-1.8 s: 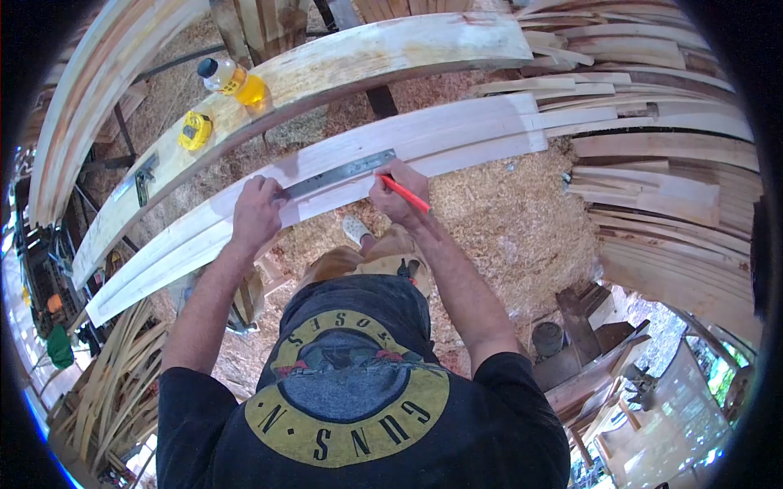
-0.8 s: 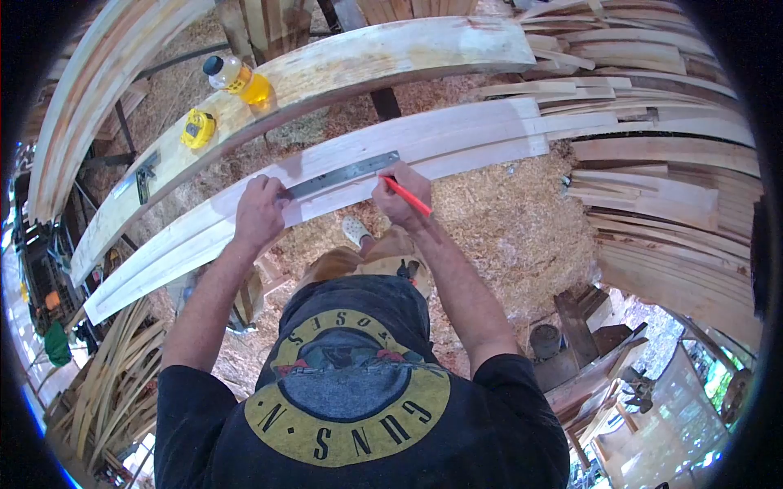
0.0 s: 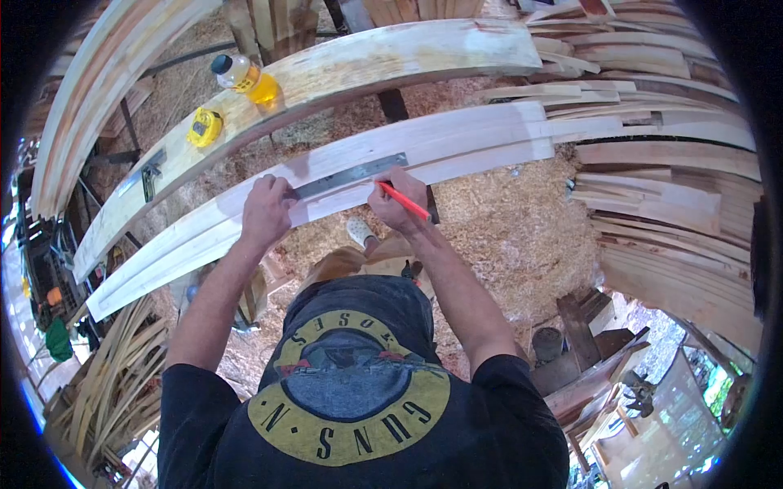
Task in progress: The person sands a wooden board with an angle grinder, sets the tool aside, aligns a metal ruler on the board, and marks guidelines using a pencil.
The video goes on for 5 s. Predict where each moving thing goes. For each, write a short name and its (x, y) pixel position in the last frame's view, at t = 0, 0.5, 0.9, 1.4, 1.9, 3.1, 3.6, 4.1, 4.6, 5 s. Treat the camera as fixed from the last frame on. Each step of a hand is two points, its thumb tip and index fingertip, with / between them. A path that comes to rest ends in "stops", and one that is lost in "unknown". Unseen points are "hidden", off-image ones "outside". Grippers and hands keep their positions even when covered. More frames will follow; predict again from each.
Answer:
metal ruler: (346, 177) (346, 176) (346, 176) (346, 177) (346, 177) (330, 182) (315, 189) stops
red carpenter pencil: (404, 200) (407, 198) (407, 198) (408, 198) (407, 200) (424, 190) (410, 193) (410, 195) (411, 194) (435, 196)
left hand: (291, 202)/(288, 193) (290, 201)/(287, 193) (290, 202)/(287, 192) (290, 202)/(288, 193) (291, 201)/(288, 194) (278, 207)/(273, 198) (263, 215)/(259, 205) stops
right hand: (378, 184)/(381, 179) (379, 185)/(383, 178) (380, 185)/(382, 179) (379, 185)/(383, 180) (378, 186)/(381, 180) (400, 164)/(403, 151) (383, 171)/(384, 159) (382, 172)/(383, 160) (383, 172)/(383, 160) (405, 173)/(405, 162)

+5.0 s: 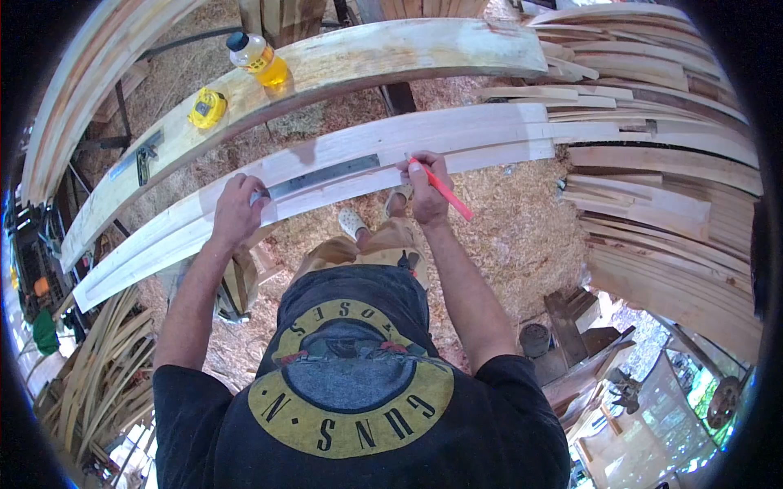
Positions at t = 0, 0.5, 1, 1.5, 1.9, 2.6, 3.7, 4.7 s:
red carpenter pencil: (442, 188) (415, 190) (412, 190) (411, 191) (406, 199) (387, 196) stops
right hand: (413, 164)/(414, 154) (389, 175)/(393, 166) (387, 173)/(390, 167) (387, 175)/(390, 168) (379, 182)/(382, 174) (359, 182)/(361, 173) stops

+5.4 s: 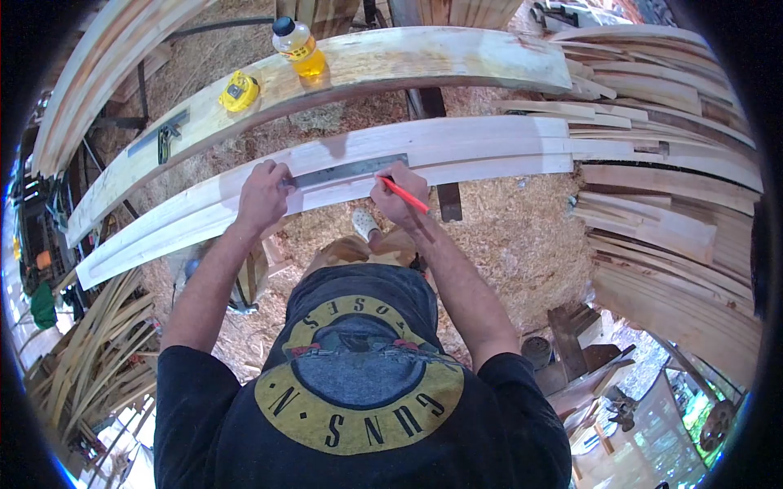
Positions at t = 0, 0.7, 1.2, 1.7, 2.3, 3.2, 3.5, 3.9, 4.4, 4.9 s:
metal ruler: (347, 170) (347, 169) (348, 170) (346, 171) (314, 178) stops
red carpenter pencil: (404, 194) (403, 193) (403, 194) (435, 192) (413, 183) (411, 184) (415, 185) (432, 188) (395, 198) (382, 196)
left hand: (289, 189)/(286, 179) (288, 190)/(286, 179) (289, 190)/(286, 179) (290, 189)/(286, 180) (262, 198)/(259, 188) stops
right hand: (377, 180)/(381, 174) (377, 181)/(381, 174) (377, 181)/(381, 174) (417, 160)/(421, 149) (384, 164)/(384, 152) (383, 165)/(382, 155) (388, 163)/(386, 154) (403, 168)/(400, 160) (364, 185)/(367, 177) (353, 185)/(355, 177)

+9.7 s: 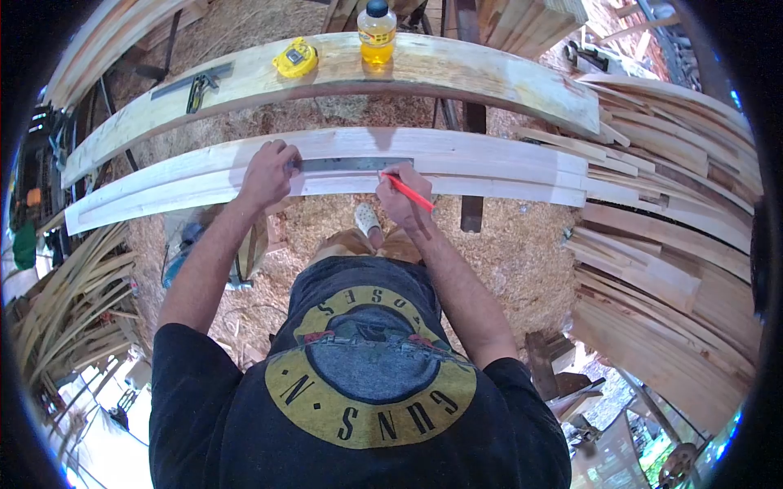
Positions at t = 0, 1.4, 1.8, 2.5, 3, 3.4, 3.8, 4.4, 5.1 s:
metal ruler: (354, 164) (354, 164) (354, 163) (354, 165) (353, 163) (330, 165) (318, 165) stops
red carpenter pencil: (409, 192) (409, 191) (449, 198) (474, 179) (472, 176) (434, 182) (425, 178) (424, 181) (427, 185)
left hand: (294, 171)/(295, 163) (292, 171)/(295, 161) (293, 170)/(295, 161) (290, 170)/(295, 161) (292, 171)/(295, 162) (272, 174)/(273, 165) (262, 175)/(264, 164) stops
right hand: (384, 176)/(386, 171) (383, 175)/(387, 171) (415, 182)/(415, 181) (443, 181)/(438, 181) (441, 176)/(427, 165) (404, 182)/(394, 165) (392, 183)/(381, 163) (392, 183)/(382, 164) (393, 181)/(384, 169)

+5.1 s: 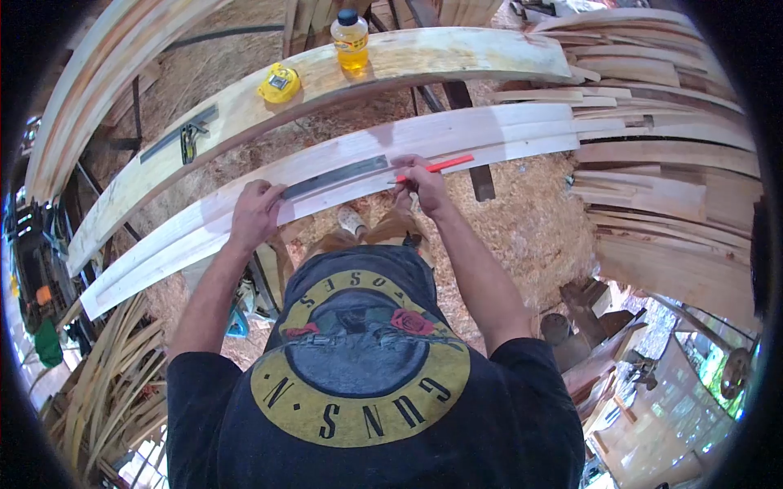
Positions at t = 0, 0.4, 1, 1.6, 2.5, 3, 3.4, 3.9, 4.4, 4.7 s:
red carpenter pencil: (437, 167) (406, 188) (398, 189) (396, 188) (397, 186) (396, 186) (387, 191) stops
right hand: (405, 172)/(392, 165) (377, 180)/(377, 173) (371, 180)/(373, 172) (370, 179)/(372, 174) (370, 179)/(372, 174) (370, 178)/(372, 173) (360, 184)/(362, 177) stops

